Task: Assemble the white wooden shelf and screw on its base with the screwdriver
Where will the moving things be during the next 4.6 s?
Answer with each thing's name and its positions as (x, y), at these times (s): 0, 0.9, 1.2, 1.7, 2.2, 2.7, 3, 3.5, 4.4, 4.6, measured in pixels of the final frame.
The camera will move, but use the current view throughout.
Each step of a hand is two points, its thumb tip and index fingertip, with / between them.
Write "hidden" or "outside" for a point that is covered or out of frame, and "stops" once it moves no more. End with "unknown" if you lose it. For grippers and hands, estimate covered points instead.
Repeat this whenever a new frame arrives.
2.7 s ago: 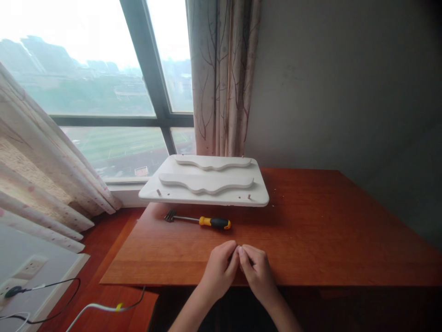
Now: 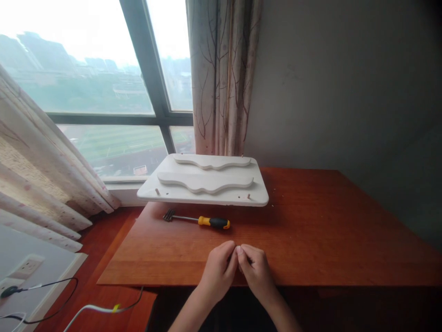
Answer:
yellow and black screwdriver: (201, 220) (202, 220) (201, 221) (205, 221) (229, 232) (250, 246) (254, 250) stops
bunch of dark screws: (168, 216) (170, 216) (170, 217) (173, 218) (193, 234) (211, 252) (215, 254) stops
left hand: (237, 249)/(231, 265) (171, 219)/(171, 216) (172, 220)/(172, 216) (173, 220)/(175, 217) (190, 237)/(196, 233) (207, 255)/(214, 251) (211, 259)/(217, 257) (213, 259)/(220, 255) (212, 261)/(219, 254) (216, 262)/(222, 253)
right hand: (239, 248)/(244, 268) (214, 229)/(207, 220) (216, 227)/(207, 223) (219, 225)/(208, 224) (247, 234)/(235, 232) (270, 247)/(258, 245) (274, 251)/(262, 249) (276, 253)/(263, 247) (274, 255)/(264, 250) (274, 255)/(263, 252)

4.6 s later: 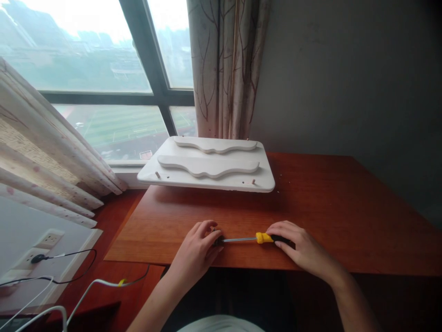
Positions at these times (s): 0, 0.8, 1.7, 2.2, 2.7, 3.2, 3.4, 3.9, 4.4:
white shelf board: (209, 161) (209, 161) (216, 163) (229, 175) (232, 184) stops
white scalloped wooden rail: (215, 145) (215, 145) (219, 146) (231, 155) (233, 162) stops
white scalloped wooden rail: (208, 166) (208, 166) (213, 168) (228, 184) (232, 195) stops
left hand: (217, 245)/(224, 237) (213, 242)/(220, 232) (164, 177)/(165, 179) (175, 196)/(175, 197) (174, 215)/(173, 212) (174, 215)/(174, 212) (174, 216)/(175, 208) (173, 215)/(175, 209) (182, 164)/(180, 159)
right hand: (277, 240)/(266, 237) (276, 239)/(266, 230) (261, 181)/(261, 188) (285, 199)/(285, 206) (296, 214)/(295, 220) (296, 216)/(295, 222) (296, 217)/(291, 214) (298, 218)/(290, 217) (287, 166)/(285, 165)

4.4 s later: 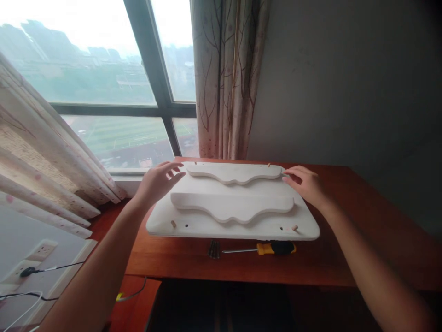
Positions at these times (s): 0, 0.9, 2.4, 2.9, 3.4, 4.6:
white scalloped wooden rail: (234, 173) (233, 168) (232, 156) (233, 159) stops
left hand: (184, 174)/(183, 169) (195, 168)/(196, 165) (199, 155)/(195, 154) (197, 162)/(194, 158) (198, 162)/(195, 159) (186, 173)/(188, 168)
right hand: (285, 177)/(283, 175) (272, 170)/(271, 168) (269, 157)/(270, 155) (270, 161)/(270, 158) (272, 162)/(270, 159) (280, 174)/(276, 168)

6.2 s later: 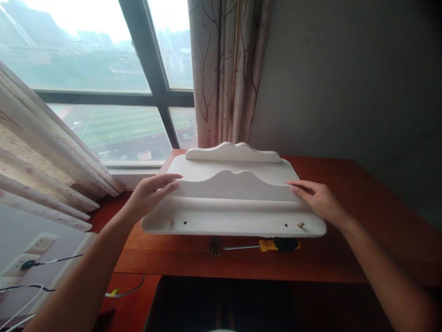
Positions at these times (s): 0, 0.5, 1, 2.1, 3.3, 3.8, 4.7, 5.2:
white shelf board: (233, 190) (233, 190) (233, 190) (233, 190) (233, 188) (230, 181) (234, 185) (235, 186)
white scalloped wooden rail: (233, 186) (233, 202) (233, 204) (239, 218) (237, 219) (234, 203) (237, 211) (238, 212)
left hand: (180, 185)/(181, 179) (176, 204)/(178, 200) (175, 205)/(177, 200) (169, 221)/(169, 209) (170, 225)/(172, 211) (175, 210)/(175, 199) (174, 216)/(176, 204) (170, 245)/(177, 241)
right hand: (291, 188)/(286, 185) (295, 200)/(289, 200) (299, 206)/(291, 202) (312, 223)/(306, 214) (311, 227)/(303, 215) (302, 209)/(294, 201) (309, 223)/(302, 209) (277, 256)/(263, 249)

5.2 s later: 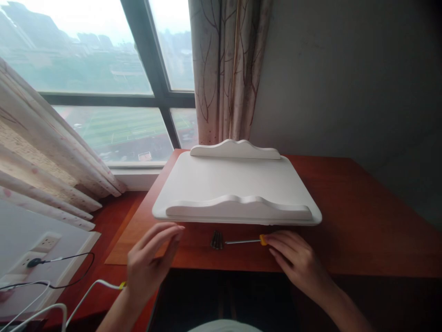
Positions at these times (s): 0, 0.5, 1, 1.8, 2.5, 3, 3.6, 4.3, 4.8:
white shelf board: (235, 184) (235, 184) (235, 184) (235, 184) (235, 184) (235, 184) (237, 183) (237, 166) (244, 148)
white scalloped wooden rail: (235, 150) (235, 150) (235, 150) (235, 150) (235, 150) (235, 150) (235, 151) (240, 125) (254, 150)
white scalloped wooden rail: (239, 208) (239, 208) (239, 208) (239, 208) (239, 208) (239, 208) (240, 208) (237, 206) (239, 180)
left hand: (176, 237)/(182, 234) (215, 250)/(218, 244) (220, 247)/(223, 244) (219, 247)/(223, 244) (219, 247)/(224, 243) (220, 246)/(224, 243) (168, 178)/(167, 181) (179, 161)/(175, 162) (175, 156)/(168, 158)
right hand: (277, 249)/(263, 242) (276, 244)/(265, 236) (276, 246)/(266, 240) (276, 245)/(266, 235) (278, 244)/(268, 233) (277, 244)/(267, 234) (310, 187)/(307, 187) (299, 170)/(297, 169) (308, 163)/(309, 158)

